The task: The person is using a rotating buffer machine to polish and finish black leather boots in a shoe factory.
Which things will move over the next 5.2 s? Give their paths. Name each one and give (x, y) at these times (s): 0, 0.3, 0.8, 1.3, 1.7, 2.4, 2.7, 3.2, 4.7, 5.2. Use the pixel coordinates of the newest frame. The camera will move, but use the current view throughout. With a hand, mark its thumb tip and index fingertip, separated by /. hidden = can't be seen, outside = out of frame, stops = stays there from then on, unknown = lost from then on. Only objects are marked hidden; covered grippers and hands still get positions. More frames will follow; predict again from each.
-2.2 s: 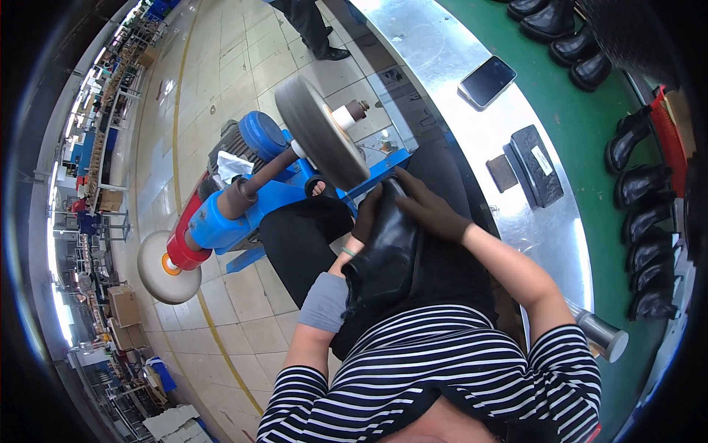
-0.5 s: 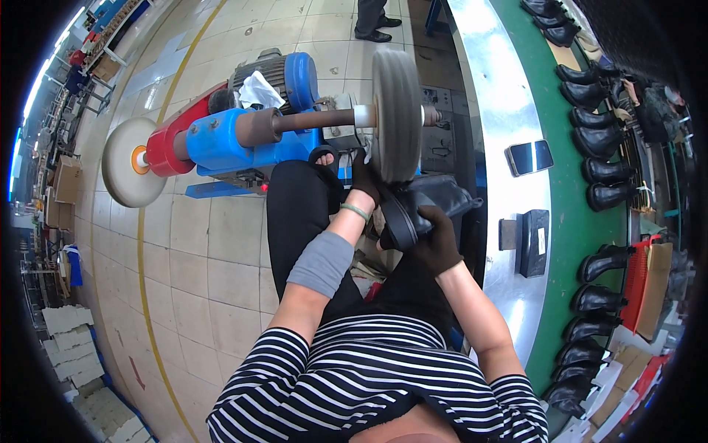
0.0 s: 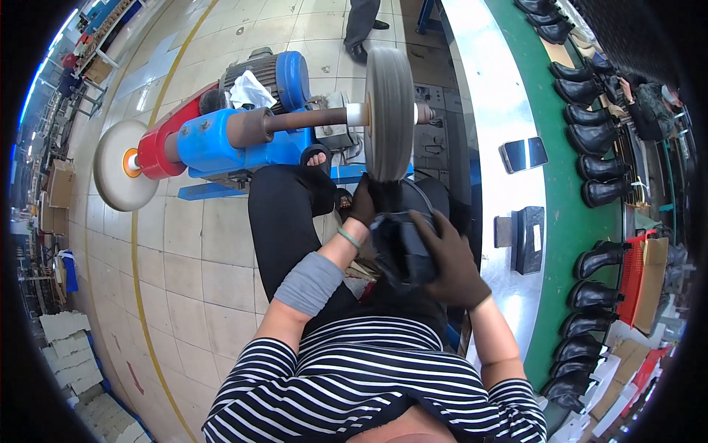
black leather ankle boot: (398, 238) (373, 208) (428, 232) (390, 233) (385, 198) (374, 243) (373, 250) (375, 210) (388, 212) (431, 235)
left hand: (366, 167)/(392, 166) (339, 156)/(358, 152) (388, 215)/(403, 202) (386, 202)/(398, 213) (383, 185)/(393, 182) (376, 217)/(384, 214) (366, 221)/(378, 224) (359, 174)/(375, 173) (381, 180)/(392, 181) (414, 222)/(425, 222)
right hand: (416, 273)/(425, 207) (401, 250)/(387, 192) (468, 264)/(473, 226) (419, 209)/(415, 206) (408, 155)/(394, 149) (389, 211)/(402, 177) (409, 218)/(417, 185) (413, 148)/(388, 151) (416, 153)/(408, 143) (476, 215)/(476, 195)

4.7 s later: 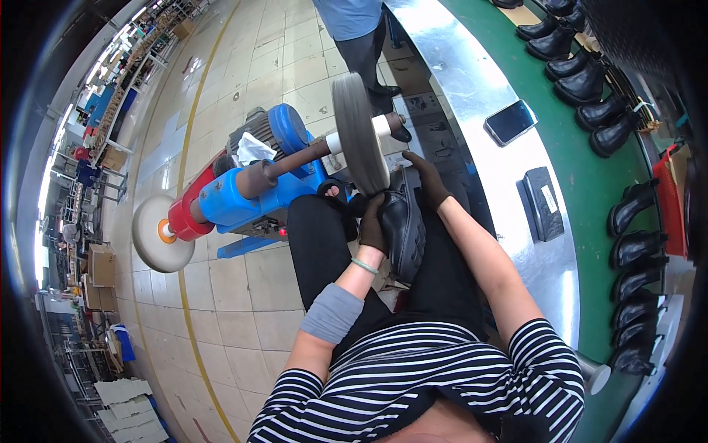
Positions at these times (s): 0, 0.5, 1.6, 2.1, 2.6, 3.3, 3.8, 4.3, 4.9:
black leather ankle boot: (398, 224) (438, 233) (398, 201) (403, 218) (392, 208) (378, 213) (416, 214) (565, 171) (630, 195)
left hand: (379, 196)/(392, 193) (421, 225)/(433, 222) (388, 187)/(403, 179) (411, 205)/(411, 196) (390, 189)/(385, 179) (379, 199)/(375, 188) (378, 192)/(393, 185) (479, 207)/(499, 172) (440, 217)/(446, 220)
right hand: (411, 162)/(402, 155) (474, 200)/(474, 181) (380, 208)/(388, 175) (421, 255)/(429, 215) (423, 226)/(405, 190) (407, 232)/(396, 200) (446, 250)/(459, 211) (556, 214)/(533, 194) (579, 196)/(587, 183)

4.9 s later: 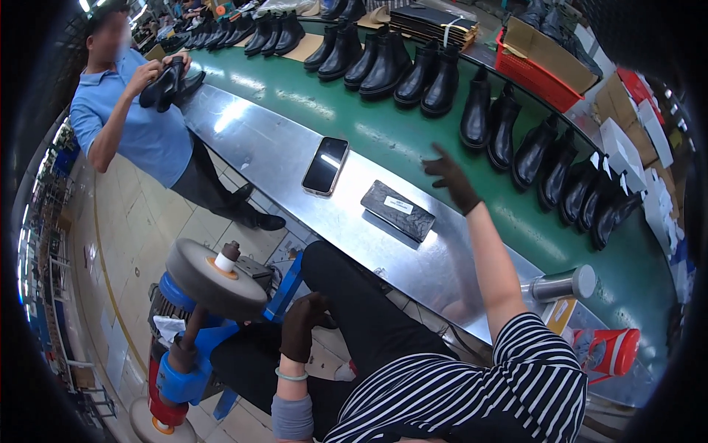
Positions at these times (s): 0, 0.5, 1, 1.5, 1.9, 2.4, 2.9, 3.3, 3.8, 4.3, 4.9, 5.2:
black leather ankle boot: (441, 84) (441, 84) (441, 84) (441, 84) (441, 84) (441, 84) (441, 84) (441, 84) (441, 84) (453, 80) (473, 93) (473, 75)
black polishing wax block: (398, 210) (356, 236) (283, 311) (274, 308) (273, 310) (299, 280) (335, 238) (389, 214) stops
left hand: (310, 302)/(321, 295) (301, 300)/(307, 288) (292, 302)/(288, 296) (283, 301)/(275, 296) (277, 304)/(255, 299) (273, 307)/(252, 298) (317, 297)/(307, 285) (351, 286)/(312, 276) (350, 363)/(346, 354) (367, 344)/(361, 340) (361, 340)/(357, 337) (342, 326)/(339, 319)
right hand: (428, 170)/(430, 149) (358, 240)/(349, 240) (297, 319)/(292, 312) (285, 316)/(283, 312) (280, 319)/(276, 315) (267, 320)/(264, 314) (323, 237)/(322, 228) (379, 198)/(386, 198) (444, 108)/(434, 111) (443, 101)/(444, 103) (464, 100)/(455, 94) (487, 132)/(487, 120)

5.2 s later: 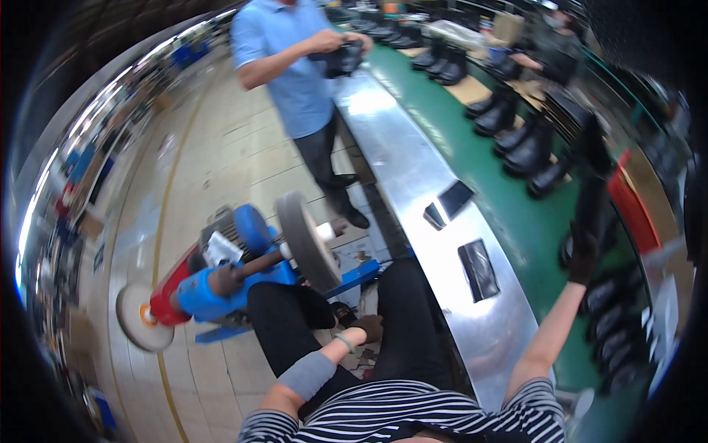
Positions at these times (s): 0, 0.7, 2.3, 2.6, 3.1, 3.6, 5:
black leather ankle boot: (592, 188) (356, 319) (346, 305) (343, 320) (375, 314) (368, 295) (396, 321)
left hand: (380, 337)/(379, 330) (337, 283)/(340, 274) (331, 277)/(342, 270) (329, 286)/(342, 281) (341, 287)/(355, 290) (320, 273)/(335, 264) (336, 295)/(349, 284)
right hand: (578, 242)/(583, 232) (351, 261)/(347, 258) (368, 239)/(354, 237) (347, 255)/(336, 259) (391, 347)/(388, 316) (382, 320)/(376, 306) (427, 353)/(418, 315)

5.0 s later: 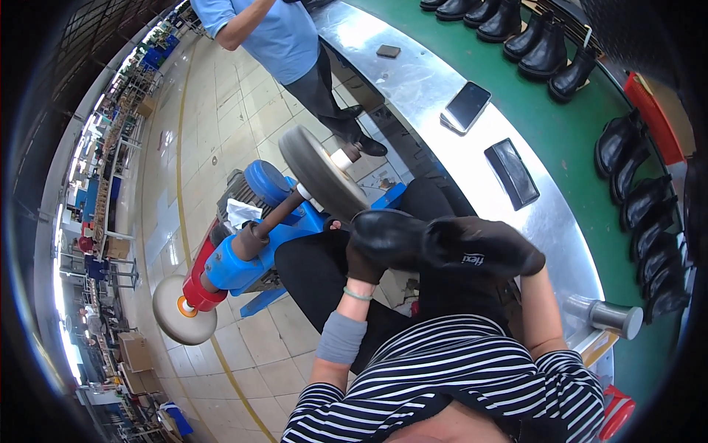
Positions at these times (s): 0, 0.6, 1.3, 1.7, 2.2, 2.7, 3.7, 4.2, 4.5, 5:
black leather ankle boot: (437, 244) (380, 259) (369, 243) (368, 256) (367, 248) (380, 257) (412, 235) (436, 240) (420, 247) (413, 231)
left hand: (366, 229)/(377, 214) (376, 253)/(386, 242) (362, 223)/(371, 211) (341, 248)/(353, 240) (344, 235)/(364, 227) (358, 251)/(376, 241) (391, 227)/(407, 221) (400, 240)/(410, 233) (384, 217)/(389, 207) (395, 218)/(390, 209)
right hand: (475, 276)/(459, 234) (396, 236)/(390, 222) (372, 211)/(364, 202) (372, 208)/(365, 200) (368, 181)/(363, 196) (355, 185)/(347, 192) (395, 171)/(387, 169) (427, 216)/(437, 174) (385, 235)/(390, 189) (369, 244)/(357, 212)

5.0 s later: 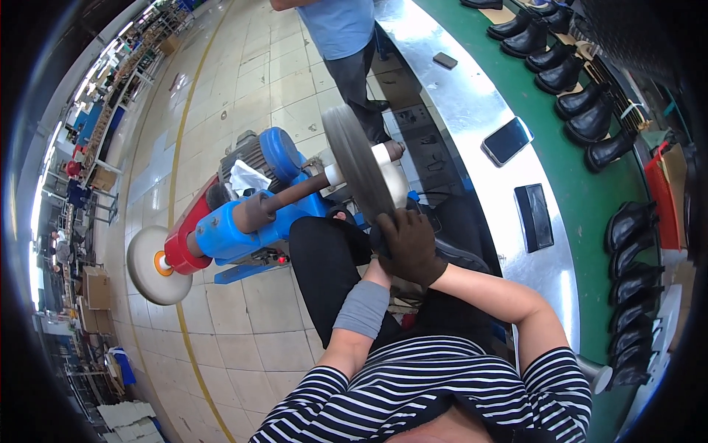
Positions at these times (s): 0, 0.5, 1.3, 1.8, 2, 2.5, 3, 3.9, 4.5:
black leather ankle boot: (426, 246) (418, 242) (416, 233) (389, 240) (380, 245) (408, 251) (540, 202) (618, 194) (618, 194)
black leather ankle boot: (610, 151) (610, 151) (610, 151) (610, 151) (610, 151) (610, 151) (610, 151) (613, 156) (626, 138)
left hand: (409, 227)/(405, 217) (404, 225)/(396, 211) (394, 211)/(387, 201) (380, 215)/(374, 207) (367, 220)/(361, 211) (405, 235)/(405, 227) (419, 217)/(447, 191) (394, 232)/(405, 234) (404, 227)/(415, 229)
right hand: (386, 249)/(386, 215) (441, 258)/(435, 228) (426, 255)/(417, 226) (407, 258)/(389, 232) (404, 263)/(384, 240) (440, 288)/(445, 251) (556, 258)/(543, 231) (602, 168)/(595, 165) (609, 172)/(604, 163)

